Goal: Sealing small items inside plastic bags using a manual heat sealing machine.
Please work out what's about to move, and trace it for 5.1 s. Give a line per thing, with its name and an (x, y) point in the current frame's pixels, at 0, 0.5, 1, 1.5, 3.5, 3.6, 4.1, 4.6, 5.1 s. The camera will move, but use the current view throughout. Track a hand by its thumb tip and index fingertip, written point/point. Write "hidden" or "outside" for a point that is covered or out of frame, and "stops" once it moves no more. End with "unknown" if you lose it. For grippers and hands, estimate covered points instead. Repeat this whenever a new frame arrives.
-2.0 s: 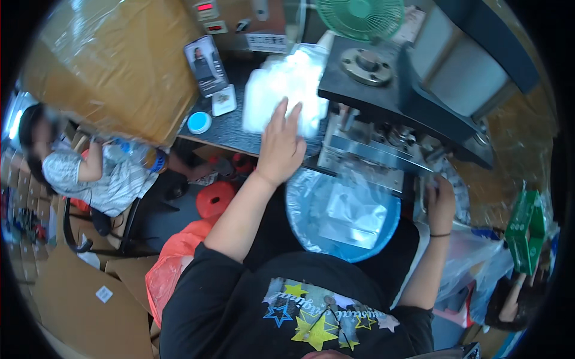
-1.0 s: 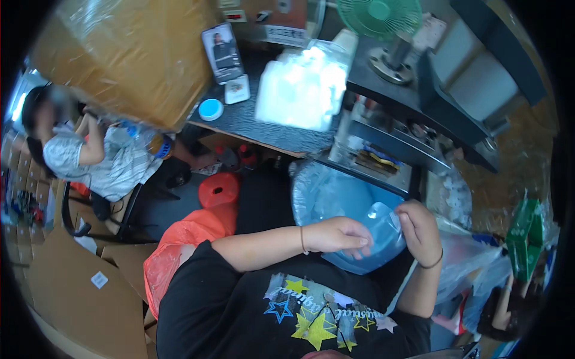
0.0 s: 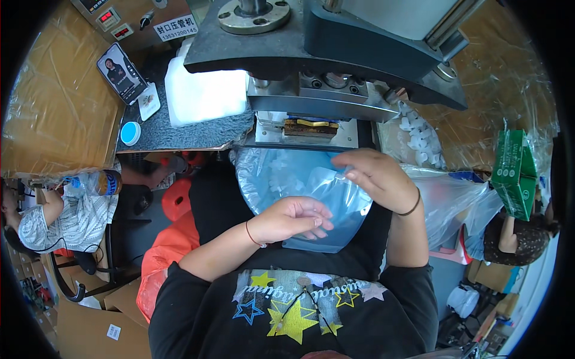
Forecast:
clear plastic pouch: (331, 209) (312, 173) hidden hidden hidden hidden hidden hidden hidden
clear plastic pouch: hidden hidden (228, 135) (317, 189) hidden hidden hidden hidden hidden
clear plastic pouch: hidden hidden hidden hidden (320, 189) (316, 191) (315, 185) (310, 176) (310, 176)
clear plastic pouch: hidden hidden hidden hidden hidden hidden hidden (205, 86) (300, 175)
small white plastic spout: hidden hidden (423, 134) (335, 150) hidden hidden hidden hidden hidden
small white plastic spout: hidden hidden hidden hidden (343, 155) (337, 158) (324, 141) hidden hidden
small white plastic spout: hidden hidden hidden hidden hidden hidden hidden (413, 137) (342, 171)
left hand: (319, 220)/(329, 215) (307, 168)/(314, 160) (240, 150)/(240, 124) (301, 186)/(305, 185) (299, 190)/(298, 193) (305, 191)/(304, 196) (309, 191)/(313, 183) (236, 114)/(218, 89) (269, 179)/(272, 177)
right hand: (355, 167)/(349, 158) (394, 131)/(399, 121) (419, 132)/(424, 121) (338, 157)/(343, 149) (347, 161)/(354, 153) (344, 161)/(351, 153) (401, 146)/(404, 135) (412, 142)/(418, 130) (343, 172)/(347, 163)

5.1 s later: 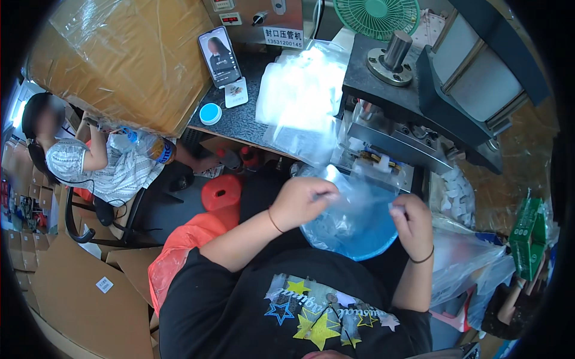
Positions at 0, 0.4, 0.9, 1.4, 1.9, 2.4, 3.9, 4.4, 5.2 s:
clear plastic pouch: (358, 202) (380, 238) (368, 201) (367, 207) hidden hidden hidden hidden hidden
clear plastic pouch: (301, 139) (301, 139) (301, 139) (295, 153) (374, 224) (372, 220) hidden hidden hidden
clear plastic pouch: hidden hidden hidden hidden hidden hidden (376, 230) (365, 207) hidden
small white plastic spout: (394, 207) (399, 219) hidden hidden hidden hidden hidden hidden hidden
small white plastic spout: hidden hidden hidden (445, 191) (394, 200) (390, 180) hidden hidden hidden
left hand: (331, 198)/(333, 197) (366, 241)/(371, 244) (366, 200)/(373, 193) (300, 166)/(308, 154) (365, 231)/(364, 230) (368, 225)/(377, 221) (366, 228)/(370, 233) (341, 161)/(337, 146) (347, 211)/(347, 212)
right hand: (394, 208)/(399, 202) (399, 217)/(401, 216) (441, 190)/(446, 182) (444, 195)/(445, 191) (400, 198)/(400, 200) (450, 195)/(455, 187) (410, 203)/(407, 195) (442, 196)/(444, 187) (402, 194)/(401, 191)

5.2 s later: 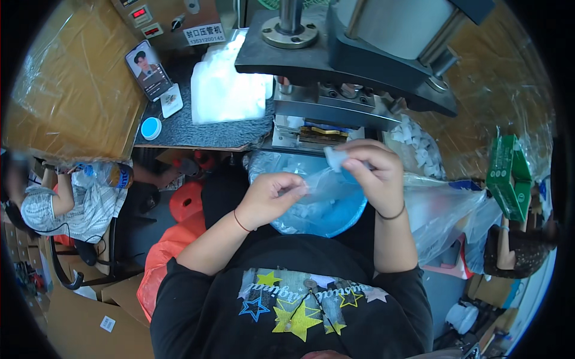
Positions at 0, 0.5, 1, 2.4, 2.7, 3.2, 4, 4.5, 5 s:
clear plastic pouch: hidden hidden (227, 92) (323, 173) (323, 173) (323, 174) (383, 236) (463, 232) hidden
small white plastic spout: hidden hidden (387, 175) (325, 134) hidden hidden (399, 215) hidden hidden
left hand: (302, 191)/(303, 192) (321, 197)/(327, 195) (264, 117)/(244, 92) (317, 173)/(322, 167) (315, 169)/(322, 162) (319, 171)/(324, 166) (228, 127)/(226, 106) (212, 124)/(214, 105) (209, 121)/(209, 105)
right hand: (351, 161)/(350, 158) (396, 148)/(392, 148) (391, 163)/(385, 170) (399, 158)/(400, 145) (398, 157)/(394, 141) (411, 150)/(414, 140) (394, 232)/(393, 226) (457, 231)/(457, 230) (445, 185)/(446, 183)

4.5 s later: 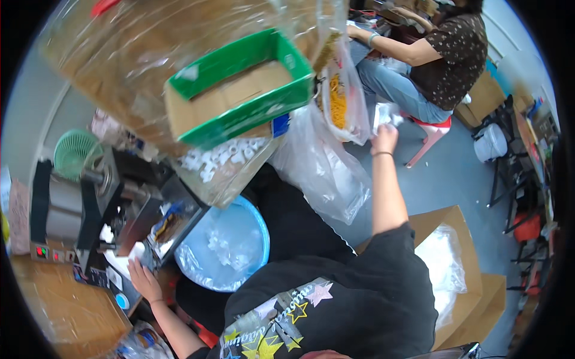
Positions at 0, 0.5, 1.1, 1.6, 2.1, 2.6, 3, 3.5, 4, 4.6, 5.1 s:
clear plastic pouch: hidden hidden hidden (140, 258) (148, 259) (151, 258) (193, 258) (227, 246) (230, 256) (207, 245) (206, 245)
small white plastic spout: hidden hidden hidden hidden hidden hidden hidden (214, 168) (202, 242) (171, 222) hidden
left hand: (143, 268)/(134, 258) (141, 268)/(133, 259) (146, 260)/(138, 250) (145, 267)/(136, 256) (157, 272)/(145, 262) (153, 273)/(151, 268) (183, 273)/(190, 272) (212, 267)/(218, 267) (222, 274)/(231, 267) (190, 255)/(193, 246) (164, 262)/(146, 250)
right hand: (380, 123)/(379, 122) (328, 108)/(330, 104) (341, 138)/(352, 128) (350, 194)/(346, 196) (341, 172)/(345, 166) (274, 235)/(266, 231) (217, 164)/(212, 160) (211, 172)/(214, 167) (196, 237)/(199, 235) (223, 166)/(218, 159) (217, 144)/(211, 134)

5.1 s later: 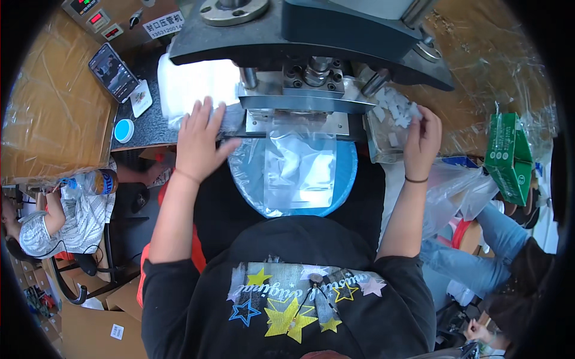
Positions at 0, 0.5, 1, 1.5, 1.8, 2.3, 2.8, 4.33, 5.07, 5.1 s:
clear plastic pouch: (205, 106) (311, 175) (318, 184) (300, 161) (300, 161) hidden hidden hidden hidden hidden
clear plastic pouch: hidden (205, 110) (205, 110) (207, 106) (225, 132) (316, 197) (301, 159) hidden hidden hidden
clear plastic pouch: hidden hidden hidden hidden hidden hidden hidden (319, 191) (306, 182) (303, 172)
small white plastic spout: (414, 112) (339, 142) (326, 140) hidden hidden hidden hidden hidden hidden hidden
small white plastic spout: hidden hidden hidden (388, 122) (398, 131) (337, 157) (300, 109) hidden hidden hidden
small white plastic spout: hidden hidden hidden hidden hidden hidden hidden (343, 150) (315, 128) (311, 120)
left hand: (226, 134)/(222, 105) (290, 176)/(289, 181) (309, 187)/(316, 187) (240, 121)/(218, 101) (213, 150)/(211, 137) (305, 186)/(308, 191) (291, 155)/(300, 145) (305, 194)/(310, 196) (299, 178)/(304, 170) (298, 172)/(302, 164)
right hand: (418, 116)/(422, 105) (349, 140)/(345, 136) (386, 129)/(383, 114) (385, 127)/(393, 114) (396, 135)/(397, 126) (339, 145)/(337, 146) (381, 121)/(377, 110) (339, 158)/(339, 151) (388, 129)/(390, 126) (391, 128)/(394, 125)

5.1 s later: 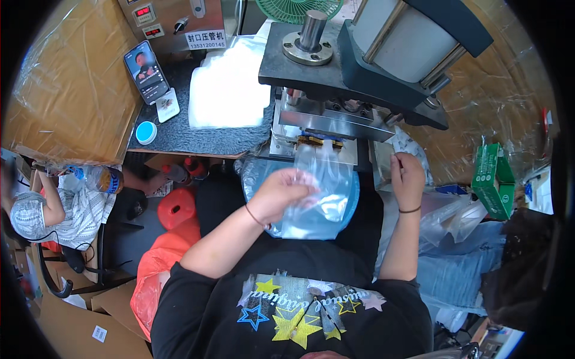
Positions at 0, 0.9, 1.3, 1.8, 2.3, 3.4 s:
clear plastic pouch: (318, 193) (311, 184) hidden hidden hidden hidden
clear plastic pouch: hidden (227, 106) (227, 105) (239, 119) (246, 119) hidden
left hand: (312, 193)/(316, 187) (259, 144)/(246, 118) (264, 150)/(247, 119) (241, 153)/(243, 143) (245, 153)/(242, 133) unknown
right hand: (393, 160)/(395, 158) (396, 165)/(401, 156) (403, 157)/(404, 155) (399, 151)/(400, 151) (388, 150)/(388, 149) unknown

